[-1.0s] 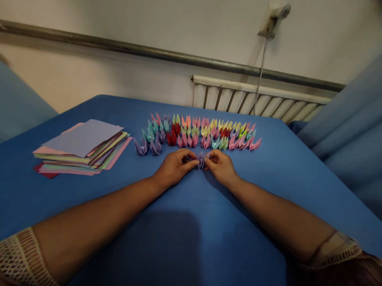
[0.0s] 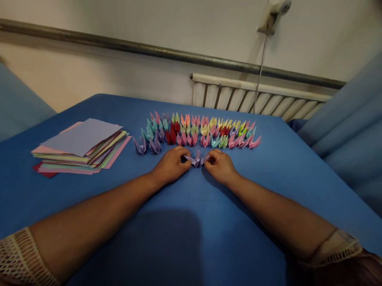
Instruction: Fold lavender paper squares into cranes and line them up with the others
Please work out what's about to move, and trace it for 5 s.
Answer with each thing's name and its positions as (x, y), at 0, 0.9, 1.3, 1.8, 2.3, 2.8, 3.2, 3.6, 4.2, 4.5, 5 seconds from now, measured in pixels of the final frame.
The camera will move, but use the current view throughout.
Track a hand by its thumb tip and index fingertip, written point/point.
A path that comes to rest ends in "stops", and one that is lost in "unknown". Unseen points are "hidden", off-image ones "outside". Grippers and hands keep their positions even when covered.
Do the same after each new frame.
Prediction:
lavender paper crane: (197, 161) (198, 160) (196, 161) (194, 167) (193, 170) (195, 167) (194, 166) (164, 151) (163, 152) (163, 151) (165, 148)
left hand: (190, 162)/(192, 161) (192, 160)/(194, 156) (189, 157)/(192, 152) (197, 158)/(199, 159) (197, 158)/(193, 165) (191, 147)/(197, 147) (177, 173)/(180, 178) (175, 192)/(183, 198) (177, 191)/(185, 195) stops
right hand: (206, 162)/(206, 164) (205, 165)/(203, 159) (202, 164)/(203, 160) (199, 165)/(198, 167) (199, 167)/(196, 169) (201, 165)/(199, 167) (200, 163)/(201, 165) (173, 150)/(174, 152) stops

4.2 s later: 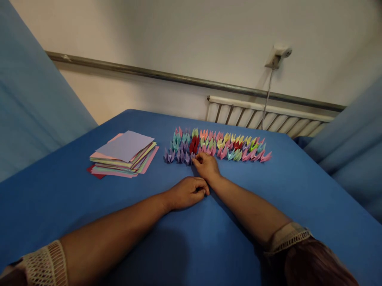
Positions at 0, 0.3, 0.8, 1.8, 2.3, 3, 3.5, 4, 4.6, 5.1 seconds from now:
lavender paper square: (126, 145) (126, 145) (126, 145) (126, 145) (129, 138) (225, 179) (224, 184) (225, 167) (228, 190) (224, 178)
left hand: (202, 193)/(209, 198) (202, 194)/(209, 198) (202, 194)/(209, 198) (190, 172)/(196, 172) (142, 147)/(133, 150) (203, 189)/(210, 192) (204, 191)/(211, 194) (217, 176)/(209, 167) (212, 191)/(221, 187) (211, 182)/(211, 174)
right hand: (193, 159)/(194, 161) (193, 161)/(195, 161) (194, 160)/(194, 161) (213, 184)/(213, 183) (218, 185)/(216, 185) (241, 159)/(222, 171) (229, 178)/(224, 171) (234, 170)/(229, 162) (244, 198)/(231, 182) (239, 184)/(240, 181)

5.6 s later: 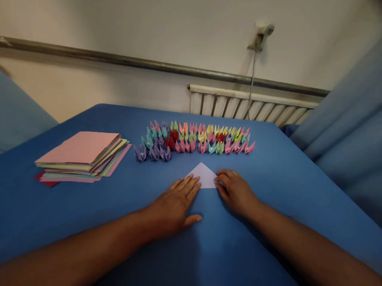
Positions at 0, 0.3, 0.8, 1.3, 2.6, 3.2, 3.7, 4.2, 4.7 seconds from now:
lavender paper square: (201, 177) (202, 177) (200, 178) (190, 178) (192, 171) (197, 173) (196, 174) (199, 171) (192, 179)
left hand: (200, 219)/(204, 187) (201, 217)/(206, 189) (192, 194)/(198, 186) (193, 183)/(188, 163) (190, 176)/(191, 171) (187, 170)/(186, 172) (186, 171)/(188, 180) (172, 164)/(184, 166) (186, 172)/(186, 173)
right hand: (218, 185)/(214, 182) (213, 181)/(218, 172) (205, 180)/(210, 174) (205, 179)/(204, 178) (207, 170)/(209, 171) (208, 171)/(213, 178) (210, 167)/(214, 174) (213, 164)/(215, 171) (201, 180)/(205, 180)

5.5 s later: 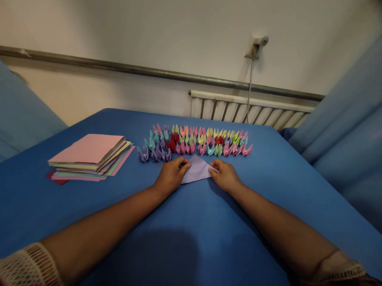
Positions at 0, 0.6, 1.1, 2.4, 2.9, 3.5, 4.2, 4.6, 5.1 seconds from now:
lavender paper square: (196, 170) (199, 169) (197, 171) (201, 170) (197, 170) (198, 169) (199, 164) (201, 174) (203, 185)
left hand: (190, 164)/(190, 166) (194, 169)/(195, 159) (194, 216)/(185, 185) (209, 207)/(208, 177) (196, 208)/(180, 194) (196, 180)/(193, 158) (197, 181)/(206, 171) (193, 185)/(197, 183) (197, 189)/(201, 193)
right hand: (210, 170)/(209, 168) (191, 196)/(194, 173) unknown

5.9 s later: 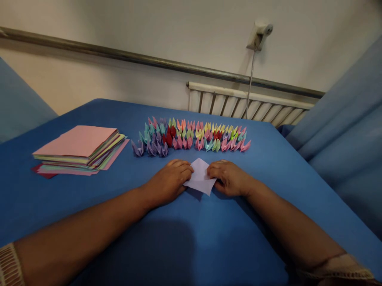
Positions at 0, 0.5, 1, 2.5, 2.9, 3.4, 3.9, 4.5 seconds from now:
lavender paper square: (200, 176) (201, 170) (202, 172) (199, 171) (198, 170) (197, 170) (203, 163) (208, 161)
left hand: (187, 184)/(193, 183) (190, 173)/(187, 175) (191, 176)/(191, 165) (193, 172)/(193, 172) (192, 171)/(192, 171) (193, 172)/(193, 170) (190, 166)/(189, 159) (189, 162)/(187, 154)
right hand: (216, 183)/(209, 181) (213, 171)/(217, 171) (207, 176)/(214, 167) (203, 171)/(204, 176) (203, 173)/(201, 175) (204, 170)/(201, 174) (215, 160)/(218, 168) (218, 156)/(220, 163)

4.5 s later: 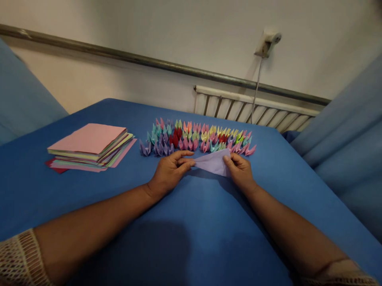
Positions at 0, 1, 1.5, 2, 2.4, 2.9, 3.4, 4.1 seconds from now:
lavender paper square: (214, 163) (213, 162) (203, 178) (199, 164) (204, 166) (201, 168) (201, 169) (204, 169)
left hand: (196, 163)/(194, 155) (189, 157)/(191, 154) (201, 170)/(199, 172) (192, 159)/(190, 162) (200, 163)/(198, 164) (210, 197)/(209, 173) (191, 209)/(184, 178) (211, 208)/(207, 176)
right hand: (225, 158)/(226, 165) (224, 158)/(225, 166) (210, 173)/(211, 179) (216, 173)/(215, 174) (201, 185)/(198, 171) (198, 195)/(196, 176) (197, 196)/(195, 176) (217, 195)/(217, 179)

